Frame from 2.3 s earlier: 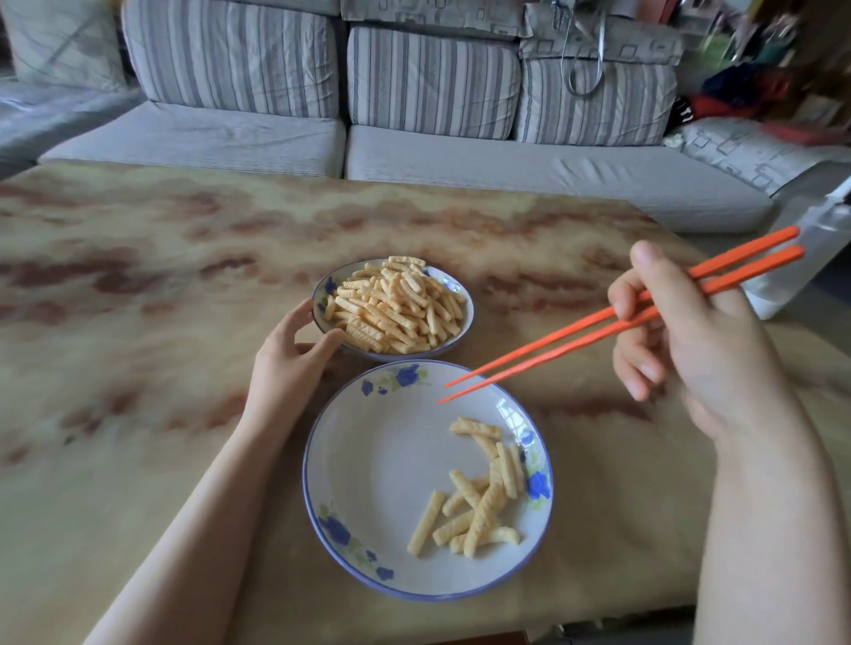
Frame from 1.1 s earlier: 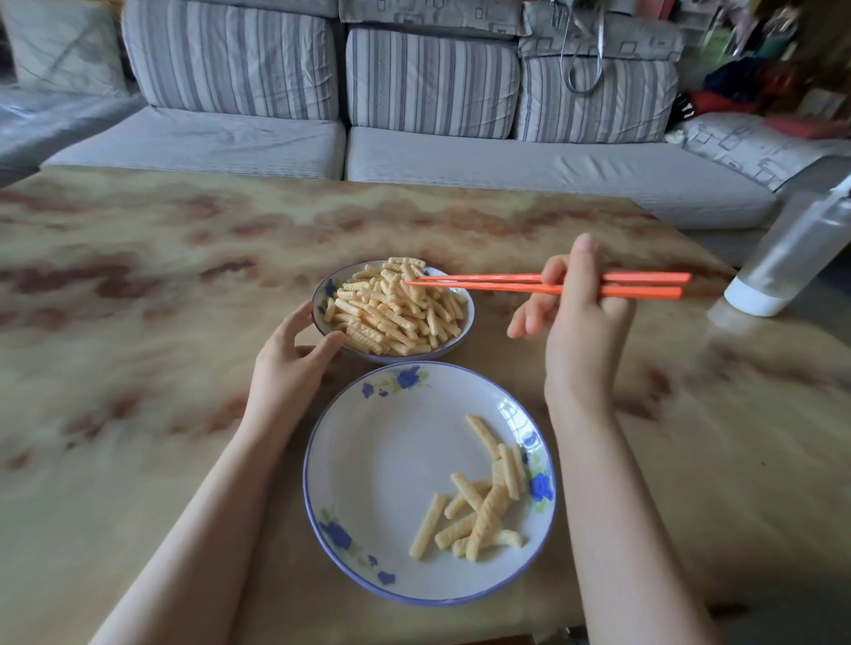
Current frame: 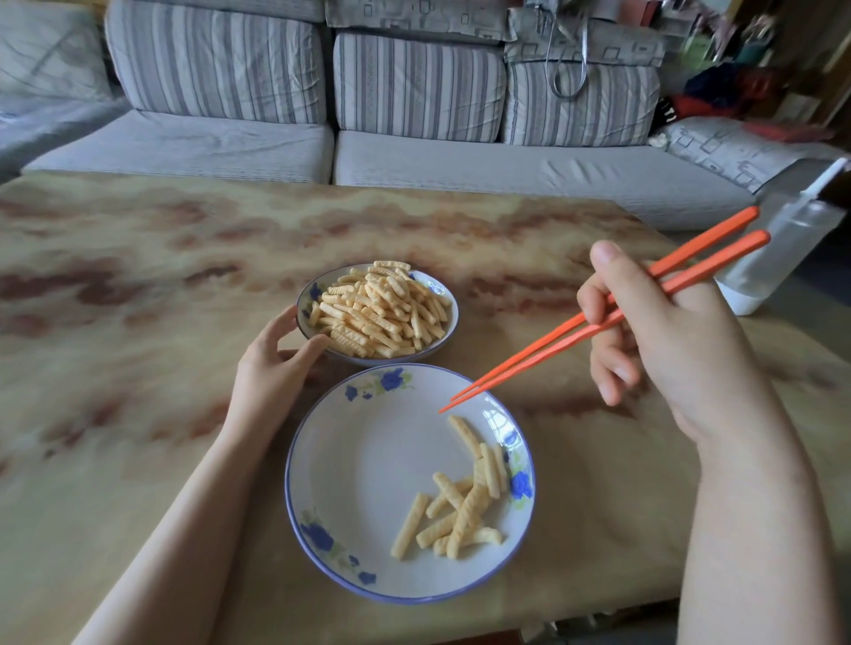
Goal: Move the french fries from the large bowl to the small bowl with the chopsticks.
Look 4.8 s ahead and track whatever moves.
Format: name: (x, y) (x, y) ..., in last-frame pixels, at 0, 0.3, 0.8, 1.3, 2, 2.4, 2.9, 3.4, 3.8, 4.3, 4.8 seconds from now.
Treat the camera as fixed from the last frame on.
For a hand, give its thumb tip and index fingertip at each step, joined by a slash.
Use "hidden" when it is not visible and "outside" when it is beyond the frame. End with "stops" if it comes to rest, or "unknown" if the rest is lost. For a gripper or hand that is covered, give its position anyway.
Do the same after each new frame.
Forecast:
pair of orange chopsticks: (602, 315) (602, 335) (602, 289) (532, 293) (552, 304) (549, 367) (533, 350) (553, 297) (541, 297) (582, 329) (588, 362)
pale french fry: (465, 435) (463, 437) (426, 345) (417, 292) hidden hidden hidden hidden hidden hidden hidden
straight pale french fry: (410, 525) (410, 525) (410, 525) (410, 525) (410, 525) (410, 525) (381, 465) (415, 295) (409, 294) hidden hidden
right hand: (602, 244)/(607, 323) (593, 259)/(600, 337) (628, 223)/(609, 284) (559, 254)/(525, 297) (588, 241)/(574, 295) (557, 280)/(566, 347) (550, 262)/(563, 324) (593, 264)/(558, 298) (581, 261)/(540, 299) (591, 254)/(602, 320) (589, 278)/(606, 353)

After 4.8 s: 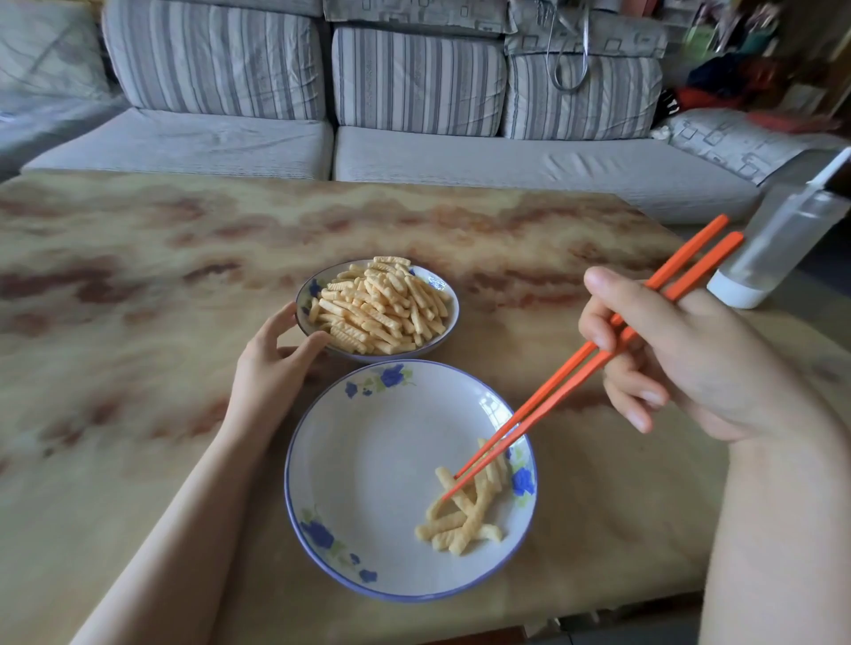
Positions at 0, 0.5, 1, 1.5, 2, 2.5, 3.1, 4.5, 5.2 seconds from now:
pair of orange chopsticks: (590, 356) (577, 287) (527, 293) (565, 293) (571, 351) (542, 330) (534, 290) (572, 344) (535, 332)
pale french fry: (453, 488) (399, 328) (396, 315) hidden hidden hidden hidden hidden hidden
pale french fry: (440, 504) (440, 504) (440, 504) (440, 504) (440, 504) (382, 429) (395, 291) hidden hidden
pale french fry: (492, 469) (492, 469) (492, 469) (492, 469) (492, 469) hidden hidden (438, 454) (392, 414)
pale french fry: hidden (463, 454) (463, 454) (463, 454) (463, 454) (463, 454) (463, 454) (429, 459) (391, 423)
right hand: (591, 271)/(609, 348) (618, 229)/(602, 274) (561, 246)/(531, 296) (599, 230)/(584, 286) (576, 265)/(581, 332) (563, 252)/(569, 308) (575, 253)/(543, 289) (585, 264)/(589, 324) (547, 264)/(545, 323)

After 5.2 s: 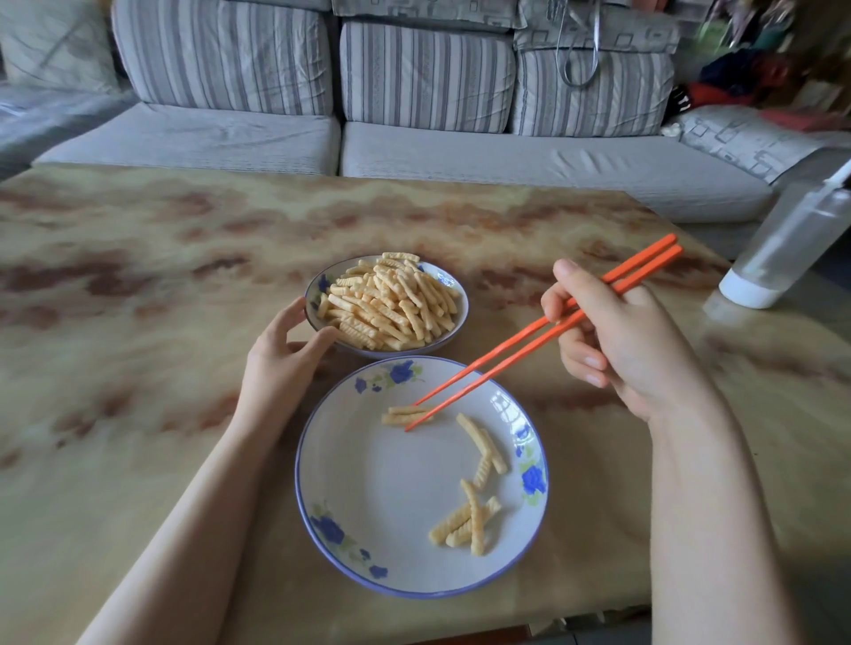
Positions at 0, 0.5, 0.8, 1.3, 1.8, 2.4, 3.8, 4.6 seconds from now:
pair of orange chopsticks: (548, 330) (557, 330) (554, 327) (576, 281) (555, 281) (624, 307) (539, 280) (626, 310)
pale french fry: (407, 410) (414, 407) (415, 410) (416, 277) (411, 276) hidden hidden hidden
pale french fry: (402, 419) (406, 415) (408, 420) (408, 287) (403, 284) hidden hidden hidden
pale french fry: (473, 434) (473, 434) (473, 434) (473, 434) (473, 434) (473, 434) (406, 288) hidden
right hand: (561, 261)/(559, 320) (572, 262)/(572, 321) (575, 252)/(573, 312) (627, 240)/(603, 276) (597, 246)/(558, 284) (633, 234)/(633, 301) (579, 237)/(542, 278) (623, 233)/(631, 311)

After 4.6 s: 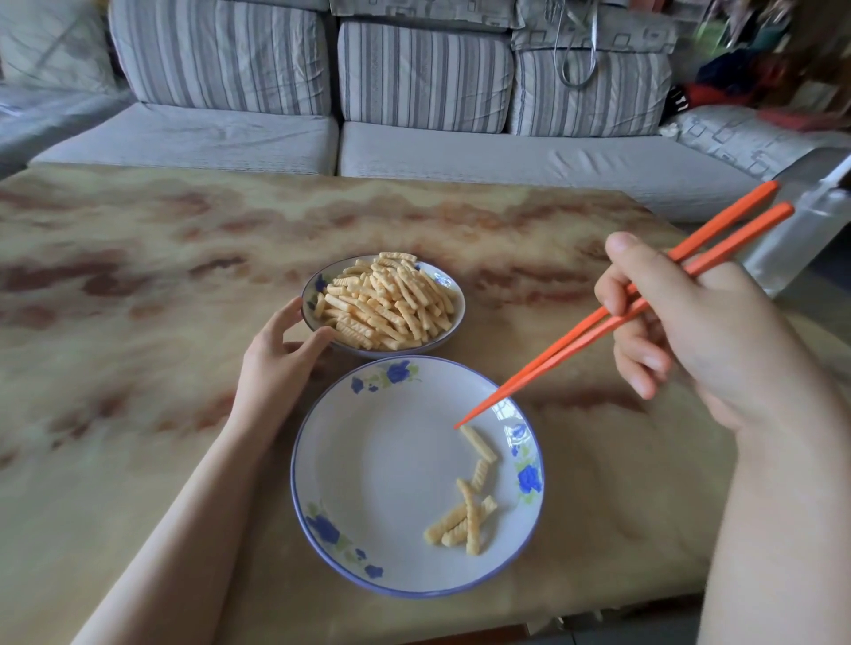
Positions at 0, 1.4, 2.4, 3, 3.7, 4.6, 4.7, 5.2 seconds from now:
pair of orange chopsticks: (621, 310) (496, 290) (613, 363) (551, 329) (472, 283) (555, 329) (540, 337) (517, 334)
pale french fry: (479, 443) (373, 321) hidden hidden hidden hidden hidden hidden
long curved french fry: (472, 515) (472, 515) (472, 515) (411, 429) (349, 293) hidden hidden hidden
thick pale french fry: (445, 524) (445, 524) (445, 524) (445, 524) (445, 524) (445, 524) (445, 524) (378, 450)
right hand: (618, 232)/(625, 311) (519, 240)/(491, 296) (608, 276)/(618, 344) (569, 255)/(572, 307) (505, 236)/(473, 283) (569, 240)/(570, 311) (546, 251)/(552, 321) (531, 252)/(542, 311)

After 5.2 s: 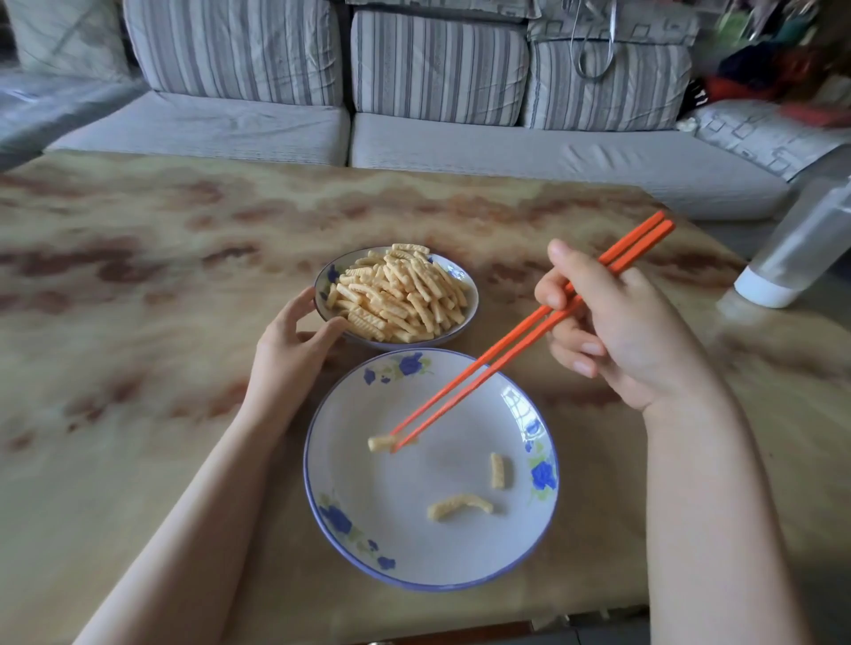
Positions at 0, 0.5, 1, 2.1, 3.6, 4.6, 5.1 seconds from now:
pair of orange chopsticks: (535, 327) (533, 279) (499, 280) (597, 357) (578, 276) (605, 341) (573, 269)
thick pale french fry: (391, 442) (389, 300) (375, 295) hidden hidden hidden hidden
short pale french fry: (499, 469) (499, 469) (499, 469) (499, 469) (499, 469) (469, 458) (405, 278)
right hand: (551, 244)/(561, 305) (571, 228)/(542, 275) (528, 230)/(494, 283) (600, 268)/(621, 328) (608, 209)/(595, 266) (618, 260)/(630, 311) (619, 227)/(594, 263)

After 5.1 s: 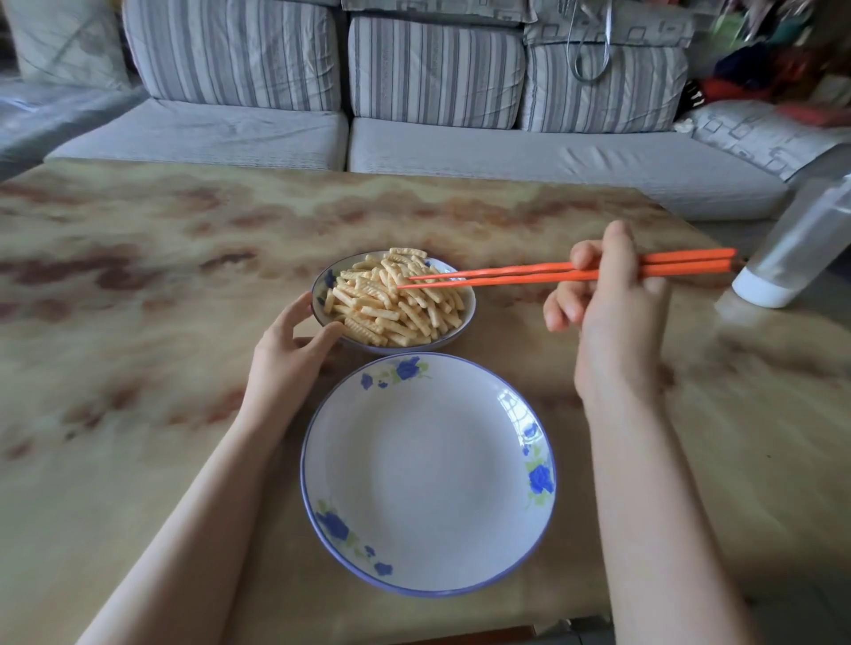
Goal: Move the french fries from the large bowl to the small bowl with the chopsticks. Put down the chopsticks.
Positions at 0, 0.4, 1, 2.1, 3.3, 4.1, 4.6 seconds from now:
pair of orange chopsticks: (568, 273) (541, 281) (548, 274) (626, 286) (594, 404) (582, 426) (581, 428)
left hand: (339, 323)/(326, 288) (338, 323)/(323, 289) (339, 323)/(323, 289) (531, 286)/(533, 288) (588, 372)/(568, 367) (585, 416)/(557, 369) (589, 419)/(565, 373)
right hand: (613, 230)/(588, 267) (579, 234)/(547, 278) (589, 228)/(556, 275) (705, 244)/(649, 290) (623, 479)/(616, 464) (586, 461)/(605, 441) (598, 453)/(609, 442)

